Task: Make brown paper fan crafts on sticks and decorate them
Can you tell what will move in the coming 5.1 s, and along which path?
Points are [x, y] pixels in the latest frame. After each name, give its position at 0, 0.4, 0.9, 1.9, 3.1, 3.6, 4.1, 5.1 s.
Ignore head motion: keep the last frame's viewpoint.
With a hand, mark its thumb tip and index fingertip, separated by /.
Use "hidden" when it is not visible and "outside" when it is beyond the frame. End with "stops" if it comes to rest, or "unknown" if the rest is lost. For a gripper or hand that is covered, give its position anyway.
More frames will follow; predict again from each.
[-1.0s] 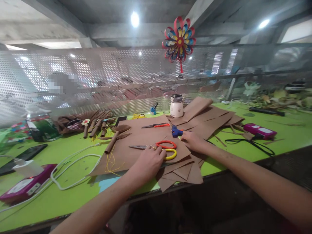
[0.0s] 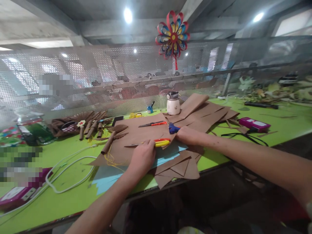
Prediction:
yellow paper piece: hidden [182, 146] [179, 150] [149, 135] [137, 139] [136, 139] [136, 131] [135, 134]
large brown paper sheet: [139, 138] [138, 140] [138, 140] [136, 160] stops
left hand: [153, 148]/[154, 148] [155, 147]/[154, 147] [155, 149]/[154, 148] [141, 132]/[152, 150] [136, 136]/[139, 134] [130, 132]/[135, 130] [132, 134]/[138, 127] [134, 133]/[137, 131]
right hand: [180, 138]/[180, 140] [189, 153]/[190, 155] [202, 152]/[204, 157] [155, 127]/[155, 127] [145, 138]/[145, 141] [150, 141]/[139, 131] [146, 134]/[146, 138] [144, 140]/[144, 139]

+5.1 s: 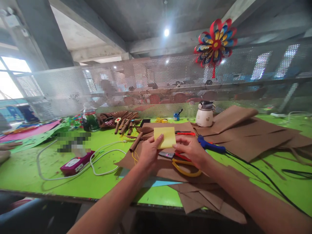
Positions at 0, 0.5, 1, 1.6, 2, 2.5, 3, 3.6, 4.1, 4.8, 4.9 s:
yellow paper piece: [165, 137] [166, 137] [165, 137] [169, 135] [169, 135] [169, 135] [169, 134] stops
left hand: [164, 136]/[166, 135] [166, 138]/[165, 133] [166, 138]/[164, 134] [170, 140]/[174, 144] [172, 142]/[174, 145] [172, 142]/[173, 145] [172, 142]/[173, 147] [174, 145]/[174, 148] [175, 146]/[176, 148] [173, 145]/[172, 147] [173, 145]/[171, 147]

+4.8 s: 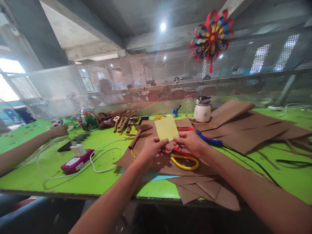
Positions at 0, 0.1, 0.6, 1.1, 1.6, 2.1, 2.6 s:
yellow paper piece: [167, 129] [167, 129] [166, 129] [166, 128] [170, 127] [169, 145] [162, 136]
left hand: [170, 141]/[170, 143] [170, 141]/[169, 143] [171, 141]/[171, 141] [169, 139]/[167, 143] [165, 134]/[163, 142] [165, 137]/[159, 123] [163, 137]/[162, 134]
right hand: [172, 139]/[173, 142] [173, 139]/[174, 141] [171, 140]/[172, 142] [175, 138]/[176, 144] [179, 136]/[180, 142] [180, 148]/[183, 153] [178, 136]/[178, 140]

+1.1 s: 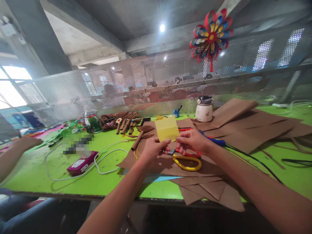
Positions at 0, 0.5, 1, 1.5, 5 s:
yellow paper piece: [167, 129] [171, 128] [170, 146] [164, 137] [150, 130]
left hand: [171, 140]/[169, 144] [166, 135]/[165, 143] [166, 138]/[161, 124] [165, 138]/[164, 135] [150, 129]/[150, 124]
right hand: [176, 139]/[178, 145] [181, 137]/[182, 143] [182, 148]/[185, 154] [180, 137]/[180, 140] unknown

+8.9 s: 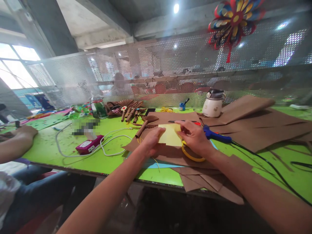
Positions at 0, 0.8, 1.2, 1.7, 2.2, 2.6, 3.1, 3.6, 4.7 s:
yellow paper piece: [171, 135] [172, 144] [179, 134] hidden hidden hidden hidden hidden [175, 132]
yellow paper piece: hidden [166, 132] [152, 122] [131, 169] [141, 193] [148, 164] [150, 164] hidden hidden
large brown paper sheet: [172, 151] [172, 151] [172, 151] [164, 140] [165, 140] [166, 130] [166, 136] [171, 146] [171, 146]
light blue paper sheets: [161, 165] [161, 165] [161, 165] [161, 165] [146, 162] [151, 136] [145, 153] [162, 164] [162, 164]
left hand: [167, 130]/[169, 129] [173, 136]/[175, 134] [151, 124]/[153, 122] [127, 175]/[132, 164] [130, 204]/[143, 188] [142, 175]/[149, 163] [143, 178]/[146, 166] [148, 140]/[151, 146] [174, 131]/[171, 133]
right hand: [179, 132]/[174, 122] [175, 140]/[173, 134] [183, 130]/[183, 130] [171, 167]/[174, 162] [168, 164]/[170, 165] [171, 146]/[173, 150] [165, 159]/[169, 162] [163, 171]/[163, 168] [190, 116]/[191, 124]

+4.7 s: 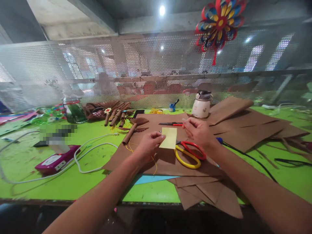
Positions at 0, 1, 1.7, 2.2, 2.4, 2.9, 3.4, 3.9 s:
left hand: [167, 136]/[164, 139] [167, 135]/[167, 136] [171, 138]/[176, 133] [174, 138]/[174, 137] [173, 138]/[174, 137] stops
right hand: [184, 120]/[186, 128] [175, 141]/[169, 138] [173, 135]/[172, 135] [172, 135]/[172, 135] [172, 134]/[174, 125] [171, 136]/[175, 140] [171, 136]/[173, 138] [170, 137]/[171, 139]

